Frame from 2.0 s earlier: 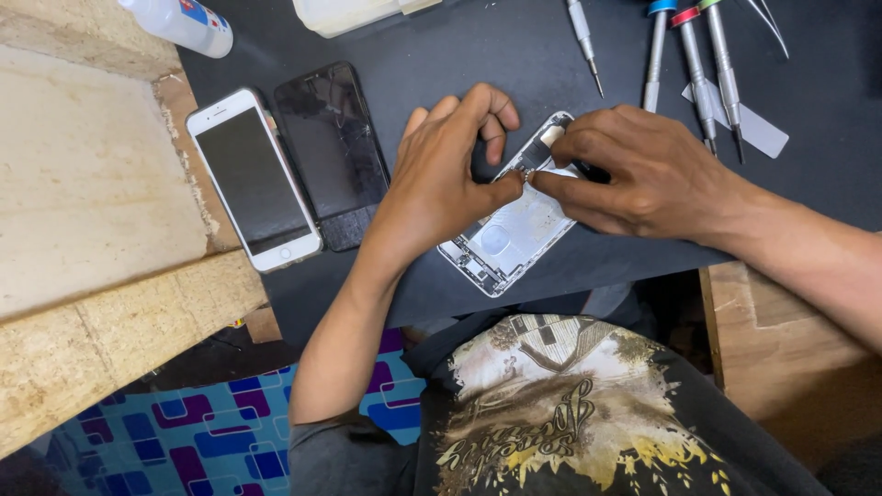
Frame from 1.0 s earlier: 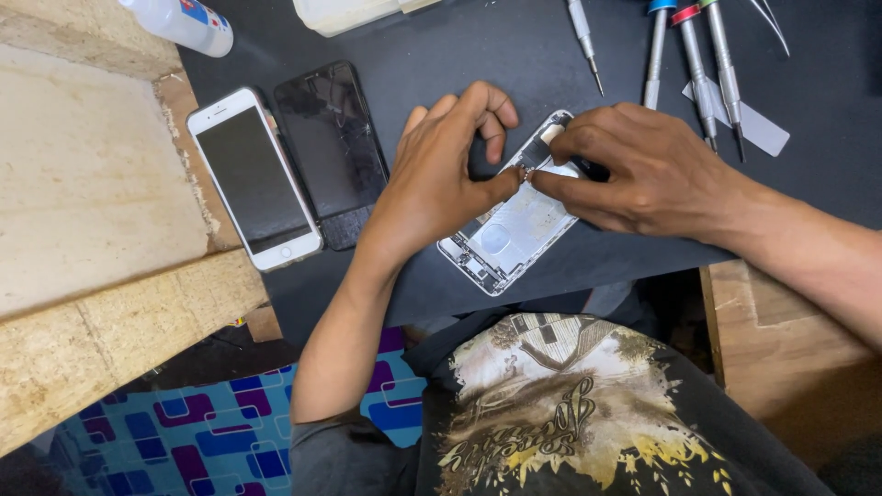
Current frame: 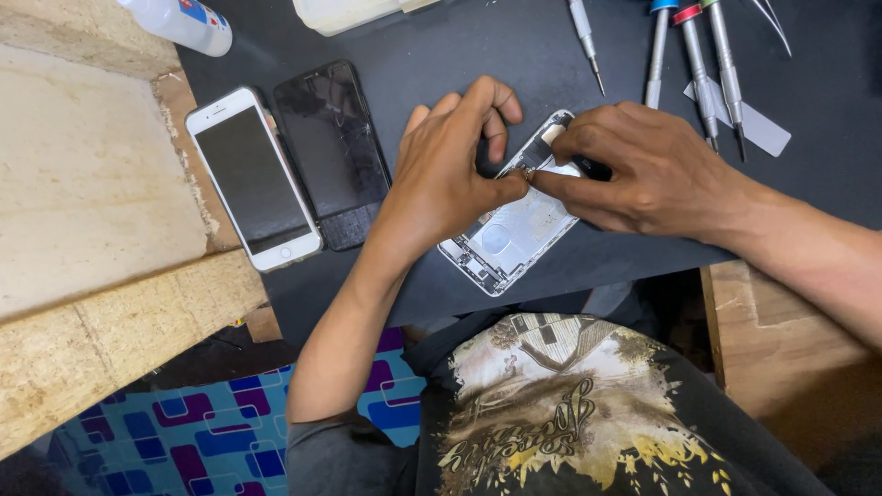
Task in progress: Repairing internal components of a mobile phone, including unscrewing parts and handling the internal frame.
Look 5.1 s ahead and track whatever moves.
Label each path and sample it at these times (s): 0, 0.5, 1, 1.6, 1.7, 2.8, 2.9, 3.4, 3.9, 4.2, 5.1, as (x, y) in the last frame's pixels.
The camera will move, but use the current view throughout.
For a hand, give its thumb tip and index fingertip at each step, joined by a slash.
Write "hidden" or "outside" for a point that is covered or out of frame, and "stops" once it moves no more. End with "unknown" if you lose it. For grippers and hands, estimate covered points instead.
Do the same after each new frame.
opened silver phone chassis: (517, 208) (516, 207) (516, 206) (515, 208) (515, 209) (513, 210) (514, 210) (512, 212) (507, 231) (515, 235) (507, 189)
left hand: (519, 187)/(515, 131) (513, 179)/(512, 132) (514, 179)/(511, 131) (518, 188)/(514, 129) (517, 188)/(513, 130) (500, 163)/(501, 130) (498, 165)/(501, 131) (500, 154)/(496, 127) (499, 225)/(487, 173) (514, 325)/(455, 244) (469, 249)/(451, 172)
right hand: (553, 184)/(539, 175) (553, 185)/(541, 175) (551, 185)/(541, 175) (552, 186)/(539, 176) (553, 186)/(540, 178) (536, 220)/(514, 194) (538, 221)/(509, 198) (540, 219)/(511, 198) (528, 239)/(518, 216) (533, 241)/(519, 210) (516, 215)/(515, 162)

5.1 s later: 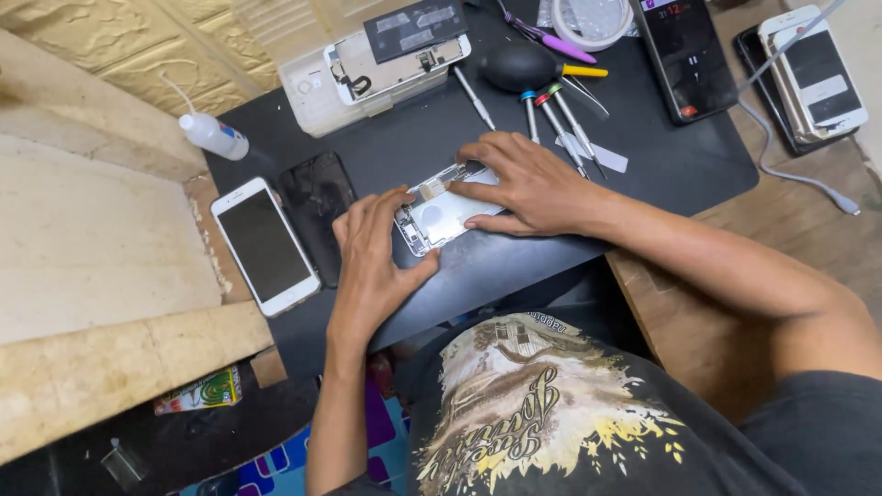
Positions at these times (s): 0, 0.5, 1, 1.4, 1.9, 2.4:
opened silver phone chassis: (453, 207) (447, 193) stops
left hand: (434, 257)/(412, 199) (430, 242)/(407, 180) (453, 239)/(417, 184) stops
right hand: (463, 223)/(456, 188) (465, 209)/(453, 177) (472, 186)/(465, 153) (475, 189)/(469, 161) stops

